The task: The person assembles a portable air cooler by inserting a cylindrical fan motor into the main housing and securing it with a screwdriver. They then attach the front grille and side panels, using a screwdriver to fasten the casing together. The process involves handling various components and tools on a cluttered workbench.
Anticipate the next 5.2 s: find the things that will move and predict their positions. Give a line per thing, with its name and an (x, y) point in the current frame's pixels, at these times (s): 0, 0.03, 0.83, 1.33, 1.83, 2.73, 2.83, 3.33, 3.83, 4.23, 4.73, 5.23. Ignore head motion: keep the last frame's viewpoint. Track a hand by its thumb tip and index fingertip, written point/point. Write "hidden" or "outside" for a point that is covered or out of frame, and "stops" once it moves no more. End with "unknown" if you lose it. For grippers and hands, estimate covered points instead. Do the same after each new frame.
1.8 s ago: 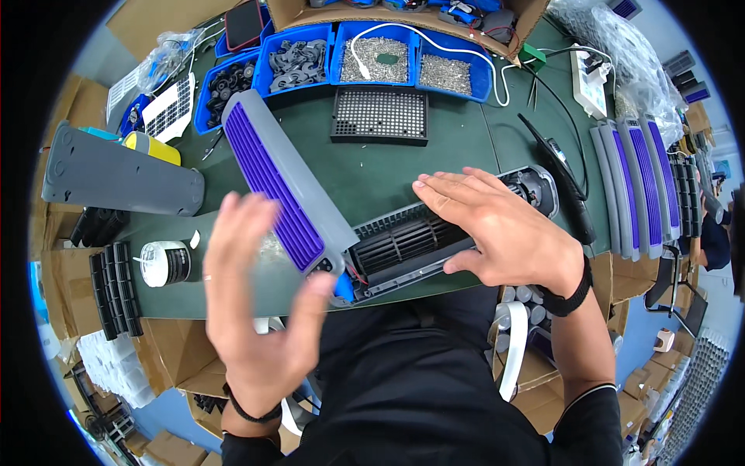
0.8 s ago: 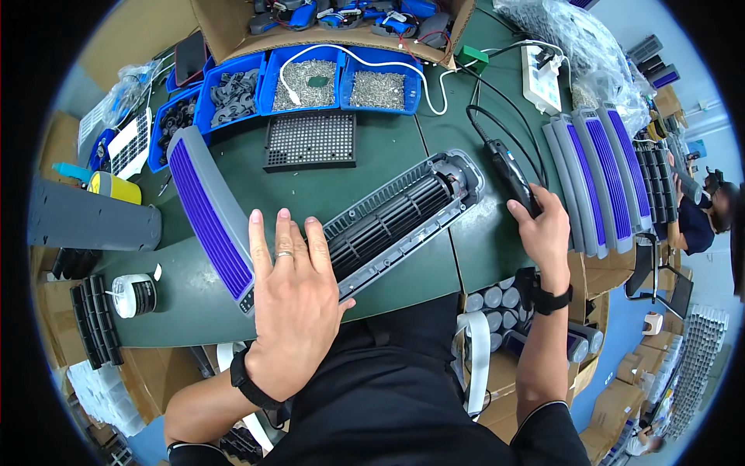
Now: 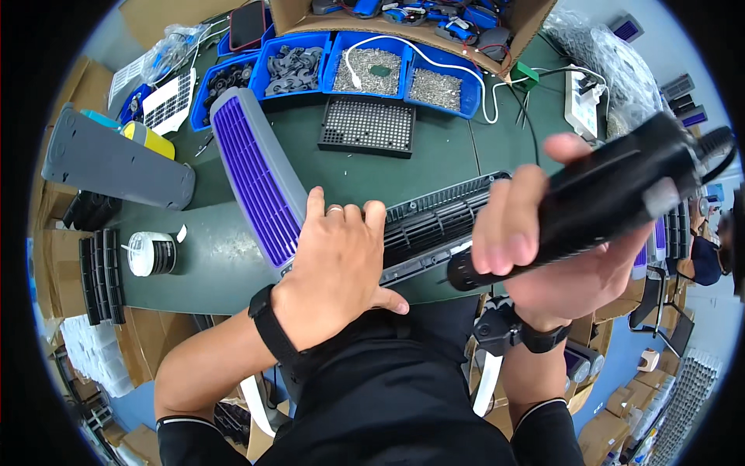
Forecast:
gray front cover with purple grille: (258, 184) (258, 184) (258, 184) (258, 184) (258, 184) (258, 184) (258, 184) (262, 191) (338, 204) (392, 169) (395, 194) (380, 213)
gray cooler housing with black fan rotor: (425, 231) (424, 231) (411, 228) (411, 227) (410, 226) (423, 242) (423, 242) (423, 242) (382, 287) (373, 264) (369, 270) (303, 237)
black corded electric screwdriver: (582, 204) (569, 204) (474, 231) (466, 231) (459, 230) (581, 188) (570, 193) (568, 198) (566, 204) (563, 211) stops
left hand: (397, 309)/(357, 222) (397, 309)/(357, 222) (398, 293)/(371, 250) (398, 287)/(371, 251) (395, 288)/(374, 222) (412, 290)/(384, 179) (347, 230)/(273, 139) (278, 245)/(283, 212) (284, 356)/(273, 203) (296, 307)/(269, 178) (289, 298)/(254, 163) (320, 310)/(283, 145)
right hand: (661, 202)/(541, 99) (656, 198)/(523, 95) (620, 236)/(411, 178) (619, 229)/(406, 175) (617, 245)/(410, 179) (571, 181)/(582, 165) (564, 206)/(578, 182) (514, 223)/(505, 147) (351, 229)/(322, 172) (363, 258)/(390, 156) (391, 298)/(375, 168) (362, 323)/(379, 164)

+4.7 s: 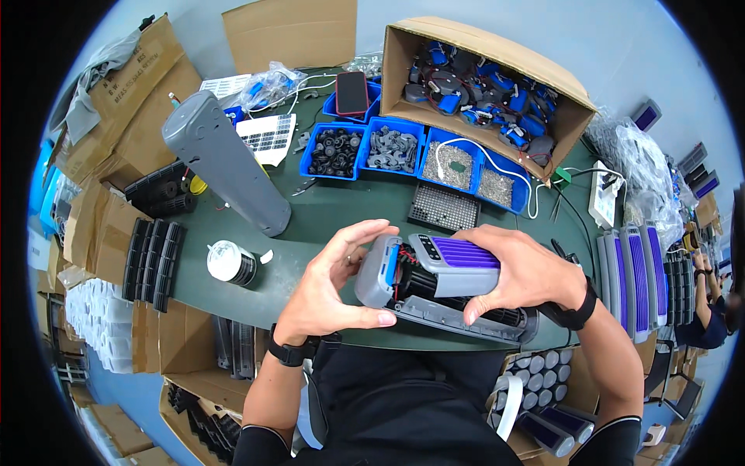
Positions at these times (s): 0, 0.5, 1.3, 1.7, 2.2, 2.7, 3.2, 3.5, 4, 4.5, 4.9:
gray front cover with purple grille: (475, 263) (467, 273) (450, 299) (424, 312) (423, 335) stops
gray cooler housing with black fan rotor: (448, 312) (403, 283) (430, 327) (412, 342) (423, 310) (423, 304) stops
left hand: (393, 322)/(381, 222) (425, 328)/(415, 217) (397, 283)/(395, 240) (368, 304)/(368, 233) (365, 356)/(344, 279) (365, 349)/(339, 275) (369, 355)/(349, 277) (368, 360)/(349, 278) (368, 355)/(345, 278) (363, 357)/(335, 268) (362, 356)/(334, 266)
right hand: (466, 329)/(458, 244) (440, 347)/(465, 242) (477, 360)/(502, 290) (473, 355)/(490, 298) (472, 375)/(506, 302) (480, 367)/(502, 307) (479, 371)/(506, 306) (480, 370)/(508, 306) (479, 368)/(508, 307) (478, 364)/(506, 301) (478, 363)/(505, 298)

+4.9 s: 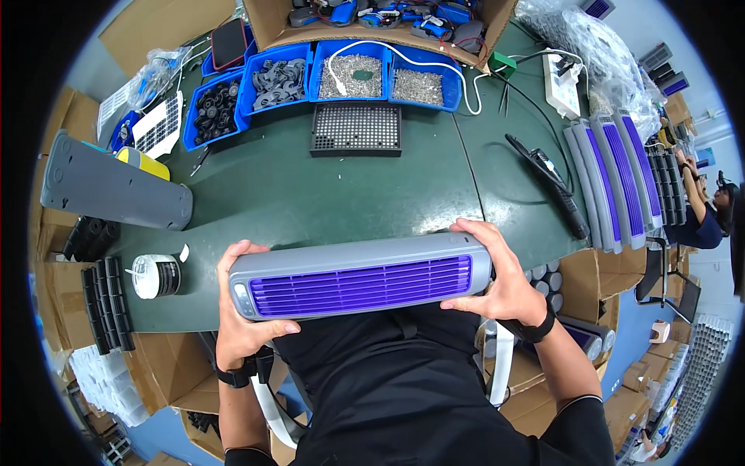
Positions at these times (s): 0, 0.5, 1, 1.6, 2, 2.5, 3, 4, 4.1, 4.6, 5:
gray front cover with purple grille: (360, 287) (375, 321) (387, 339) (388, 340) (383, 320) (366, 249) (372, 246) (390, 225) (355, 156) (243, 165) (252, 167)
gray cooler housing with black fan rotor: (357, 248) (369, 287) (376, 304) (377, 305) (371, 285) (371, 284) (375, 284) (394, 278) (383, 250) (415, 240) (429, 241)
left hand: (302, 336)/(243, 239) (318, 339)/(265, 299) (310, 341)/(284, 331) (301, 334)/(287, 335) (321, 343)/(285, 305) (318, 316)/(266, 228) (320, 315)/(277, 228) (334, 303)/(317, 219) (327, 266)/(284, 187) (254, 175)/(263, 174) (392, 286)/(391, 191)
right hand: (446, 306)/(459, 221) (456, 298)/(483, 268) (462, 305)/(498, 291) (468, 306)/(502, 294) (471, 296)/(491, 259) (458, 276)/(445, 200) (476, 267)/(455, 193) (441, 263)/(454, 188) (441, 265)/(459, 193) (511, 253)/(525, 210) (553, 198)/(564, 177)

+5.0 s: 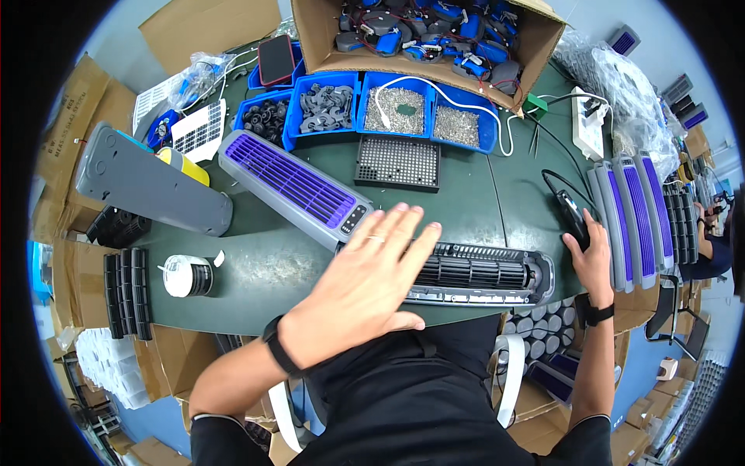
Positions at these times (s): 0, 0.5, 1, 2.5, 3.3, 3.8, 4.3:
gray cooler housing with black fan rotor: (456, 275) (458, 246) (448, 239) stops
black corded electric screwdriver: (575, 221) (616, 215) (524, 231) (512, 228) (514, 244) (518, 243) (520, 241)
left hand: (418, 312)/(426, 227) (441, 298)/(427, 215) (437, 290)/(426, 224) stops
right hand: (570, 236)/(583, 217) (677, 208)/(606, 147) (627, 248)/(474, 185) (597, 256)/(454, 187) (606, 286)/(445, 199) (585, 282)/(455, 196) (602, 286)/(453, 198)

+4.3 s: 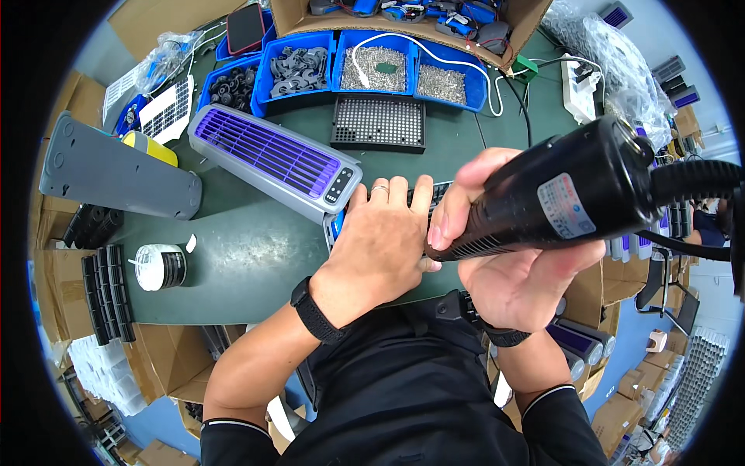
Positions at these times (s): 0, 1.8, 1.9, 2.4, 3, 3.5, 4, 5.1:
gray front cover with purple grille: (272, 160) (272, 160) (272, 160) (272, 160) (272, 160) (269, 198) (268, 188) (276, 200)
gray cooler housing with black fan rotor: (438, 198) (437, 196) (437, 196) (452, 218) (450, 255) (444, 257) (440, 261) (449, 255)
black corded electric screwdriver: (538, 198) (534, 209) (534, 209) (625, 200) (564, 202) (559, 187) stops
left hand: (428, 258)/(420, 188) (431, 259)/(427, 193) (431, 259)/(427, 193) (424, 257)/(423, 182) (383, 348)/(348, 342) (383, 337)/(317, 255) (385, 319)/(321, 244) (384, 330)/(327, 240)
right hand: (636, 251)/(451, 151) (626, 250)/(475, 186) (625, 252)/(475, 188) (710, 230)/(587, 101) (571, 221)/(575, 192) (530, 283)/(552, 223) (508, 290)/(543, 228) (554, 274)/(559, 192)

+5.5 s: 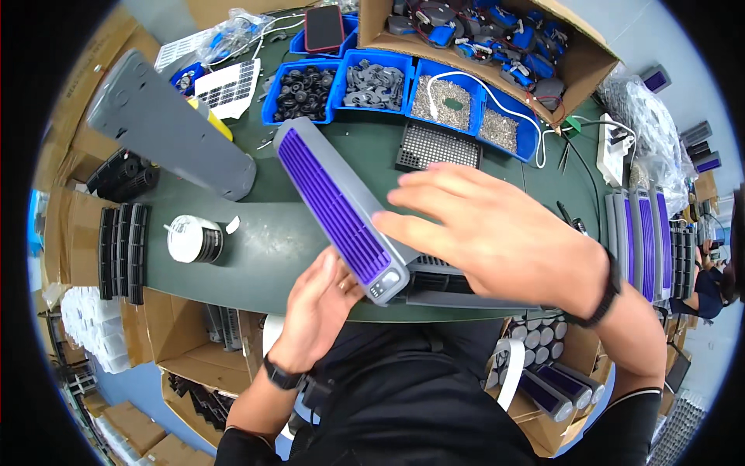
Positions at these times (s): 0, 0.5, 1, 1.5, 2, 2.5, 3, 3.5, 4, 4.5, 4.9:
gray front cover with purple grille: (338, 210) (453, 169) (475, 208) (463, 225) (459, 238) (413, 280) (401, 282) (441, 264) (464, 278) (458, 281) (452, 284)
gray cooler housing with black fan rotor: (448, 285) (467, 312) (437, 284) (420, 287) (374, 252) (403, 319) (400, 251) (422, 306) (438, 319) (434, 314) (432, 314)
left hand: (342, 261)/(359, 235) (380, 311)/(380, 231) (383, 330)/(357, 190) (406, 318)/(367, 158) (440, 296)/(415, 189) (325, 295)/(319, 233) (340, 311)/(314, 228) (304, 271)/(294, 212) (334, 296)/(316, 240) (327, 289)/(323, 234) (325, 304)/(309, 252)
right hand: (439, 253)/(390, 217) (423, 234)/(383, 212) (457, 292)/(468, 185) (447, 322)/(444, 198) (434, 331)/(447, 186) (477, 314)/(495, 248) (465, 326)/(478, 254) (508, 381)/(513, 275) (504, 376)/(530, 300) (491, 375)/(522, 298) (497, 367)/(520, 290)

